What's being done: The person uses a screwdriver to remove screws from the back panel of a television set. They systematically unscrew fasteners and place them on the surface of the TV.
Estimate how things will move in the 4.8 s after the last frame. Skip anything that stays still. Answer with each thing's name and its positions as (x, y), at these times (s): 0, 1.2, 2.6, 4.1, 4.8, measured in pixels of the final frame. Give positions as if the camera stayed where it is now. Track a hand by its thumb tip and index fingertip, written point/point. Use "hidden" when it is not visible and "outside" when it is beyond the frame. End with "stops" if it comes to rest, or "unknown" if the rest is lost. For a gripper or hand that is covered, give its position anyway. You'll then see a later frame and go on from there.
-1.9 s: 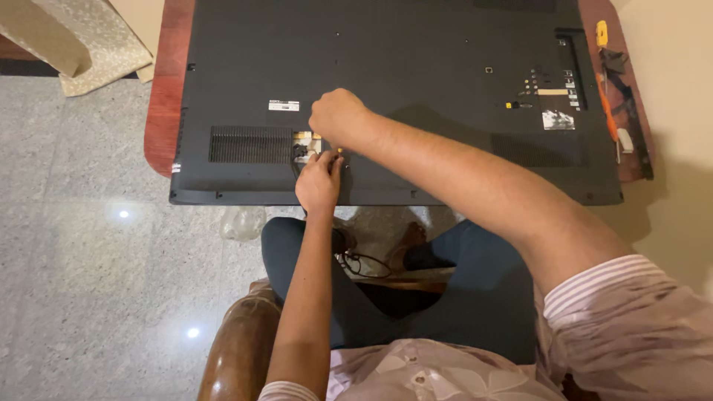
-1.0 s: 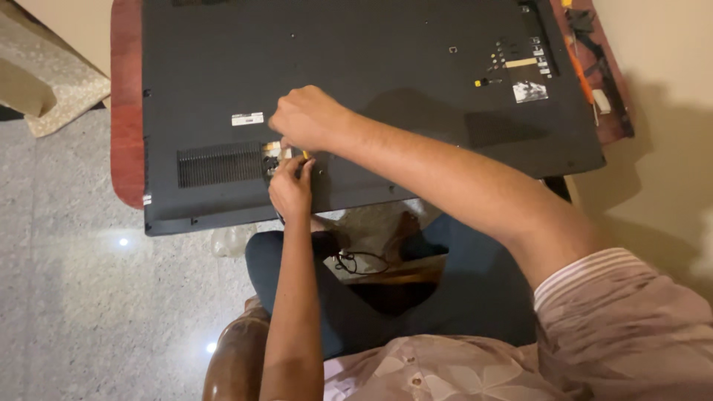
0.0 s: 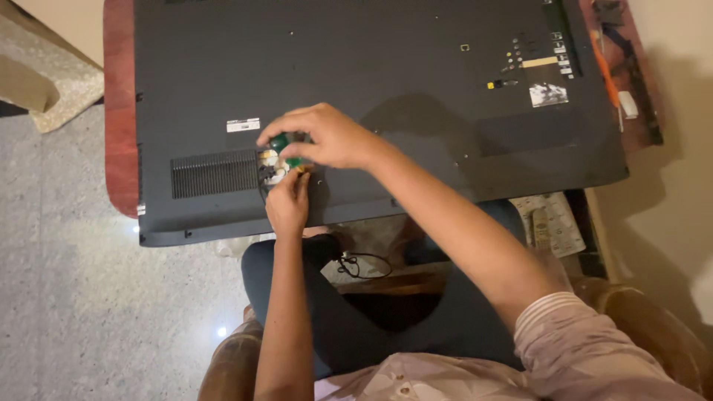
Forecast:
green-handled screwdriver with yellow shaft: (287, 154) (287, 152) (290, 148) (515, 160) (504, 166)
left hand: (306, 176)/(306, 170) (297, 165)/(288, 144) (297, 160)/(288, 145) (305, 179)/(301, 171) (302, 171)/(293, 176)
right hand: (282, 157)/(259, 142) (273, 170)/(272, 139) (272, 164)/(249, 134) (534, 140)/(543, 135) (523, 146)/(527, 140)

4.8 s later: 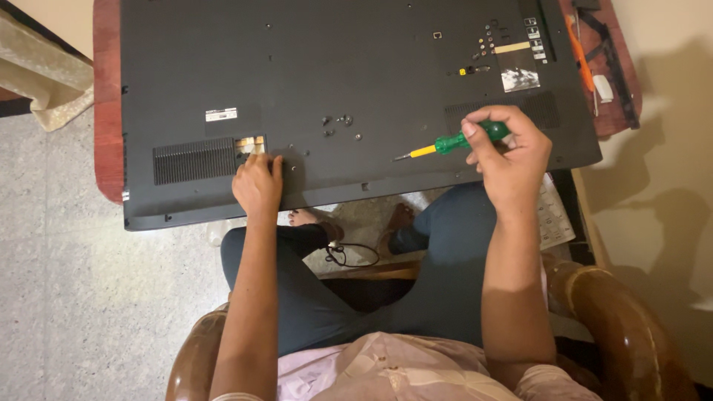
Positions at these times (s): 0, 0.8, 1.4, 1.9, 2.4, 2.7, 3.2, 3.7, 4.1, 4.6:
green-handled screwdriver with yellow shaft: (451, 144) (460, 142) (462, 139) (454, 141) (462, 146) (454, 144) (309, 146) (295, 151) (294, 148) hidden
left hand: (278, 158)/(270, 164) (285, 158)/(274, 161) (210, 159)/(205, 153) (262, 174)/(256, 165) (294, 170)/(291, 161) (293, 172)/(285, 159) (292, 174)/(284, 159) (294, 172)/(289, 165) (294, 171)/(288, 165) (285, 157)/(276, 151)
right hand: (467, 123)/(472, 117) (477, 122)/(485, 116) (480, 118)/(488, 114) (470, 119)/(480, 115) (478, 126)/(485, 120) (468, 125)/(474, 119) (314, 146)/(306, 130) (296, 149)/(287, 137) (290, 145)/(282, 131) (264, 143)/(256, 124)

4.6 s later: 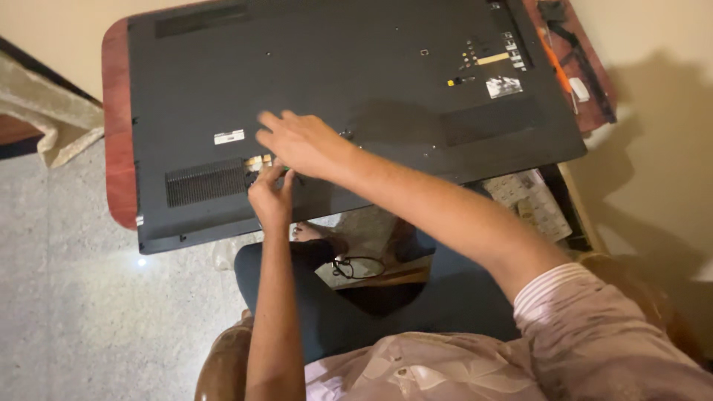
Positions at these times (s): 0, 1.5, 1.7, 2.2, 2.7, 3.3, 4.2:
left hand: (293, 171)/(284, 166) (297, 163)/(287, 161) (297, 160)/(288, 152) (303, 160)/(296, 157) (297, 155)/(291, 152) (302, 162)/(296, 158) (306, 184)/(294, 176)
right hand: (277, 156)/(269, 139) (274, 158)/(266, 150) (256, 148)/(262, 133) (271, 152)/(282, 143) (260, 148)/(284, 141) (271, 152)/(273, 147) (269, 148)/(290, 142)

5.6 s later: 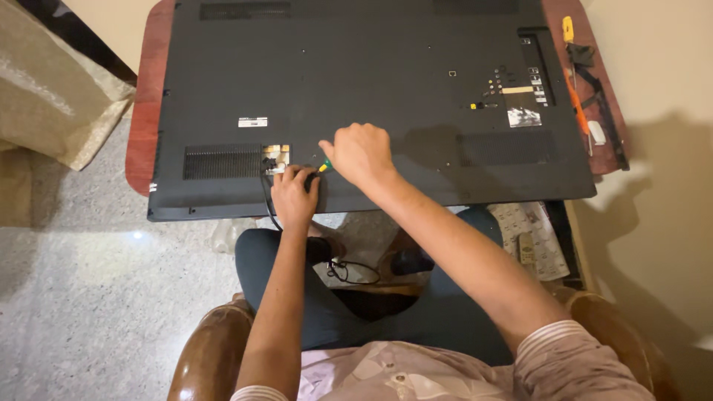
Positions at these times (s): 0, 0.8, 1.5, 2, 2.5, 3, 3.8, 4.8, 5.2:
green-handled screwdriver with yellow shaft: (330, 163) (406, 152) (412, 147) (405, 144) (402, 139) (378, 131) (330, 131) (319, 142) (312, 141)
left hand: (316, 180)/(312, 171) (307, 156)/(300, 153) (311, 158)/(306, 151) stops
right hand: (321, 146)/(346, 150) (401, 131)/(419, 132) (412, 128)/(426, 130) (404, 125)/(419, 127) (401, 120)/(415, 122) (372, 119)/(386, 117) (324, 132)/(332, 118) (304, 134)/(320, 118) (290, 129)/(311, 116)

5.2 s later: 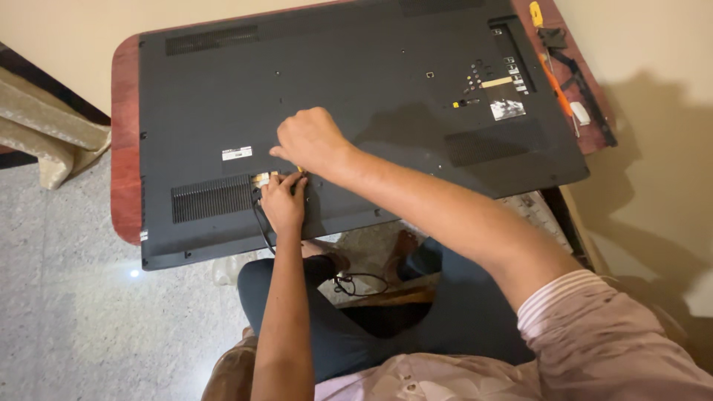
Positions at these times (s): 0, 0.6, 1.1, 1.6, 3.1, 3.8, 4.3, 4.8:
left hand: (305, 180)/(298, 173) (299, 176)/(294, 172) (301, 174)/(297, 168) (298, 173)/(292, 166) (300, 126)/(284, 119) (309, 132)/(303, 118) (315, 134)/(293, 110) (325, 136)/(309, 130)
right hand: (276, 157)/(296, 141) (265, 165)/(265, 148) (273, 143)/(290, 122) (264, 133)/(282, 136) (280, 138)/(283, 139) (280, 152)/(281, 147) (281, 149)/(287, 151) (294, 144)/(309, 141)

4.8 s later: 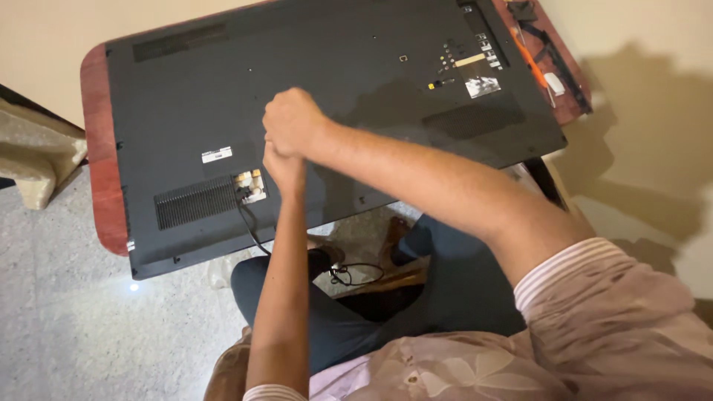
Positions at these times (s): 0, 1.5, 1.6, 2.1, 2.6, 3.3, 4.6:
green-handled screwdriver with yellow shaft: hidden (269, 148) (268, 147) (263, 141) (247, 140) (304, 110) (443, 116)
left hand: (301, 128)/(286, 124) (283, 144)/(262, 136) (276, 148)/(259, 144) (274, 149)/(262, 146) (264, 143)/(255, 141) (289, 179)/(279, 166) (282, 183)/(272, 176)
right hand: (272, 140)/(286, 135) (268, 146)/(253, 140) (251, 146)/(257, 136) (259, 141)/(247, 127) (245, 141)/(255, 133) (308, 95)/(315, 83) (470, 103)/(469, 91)

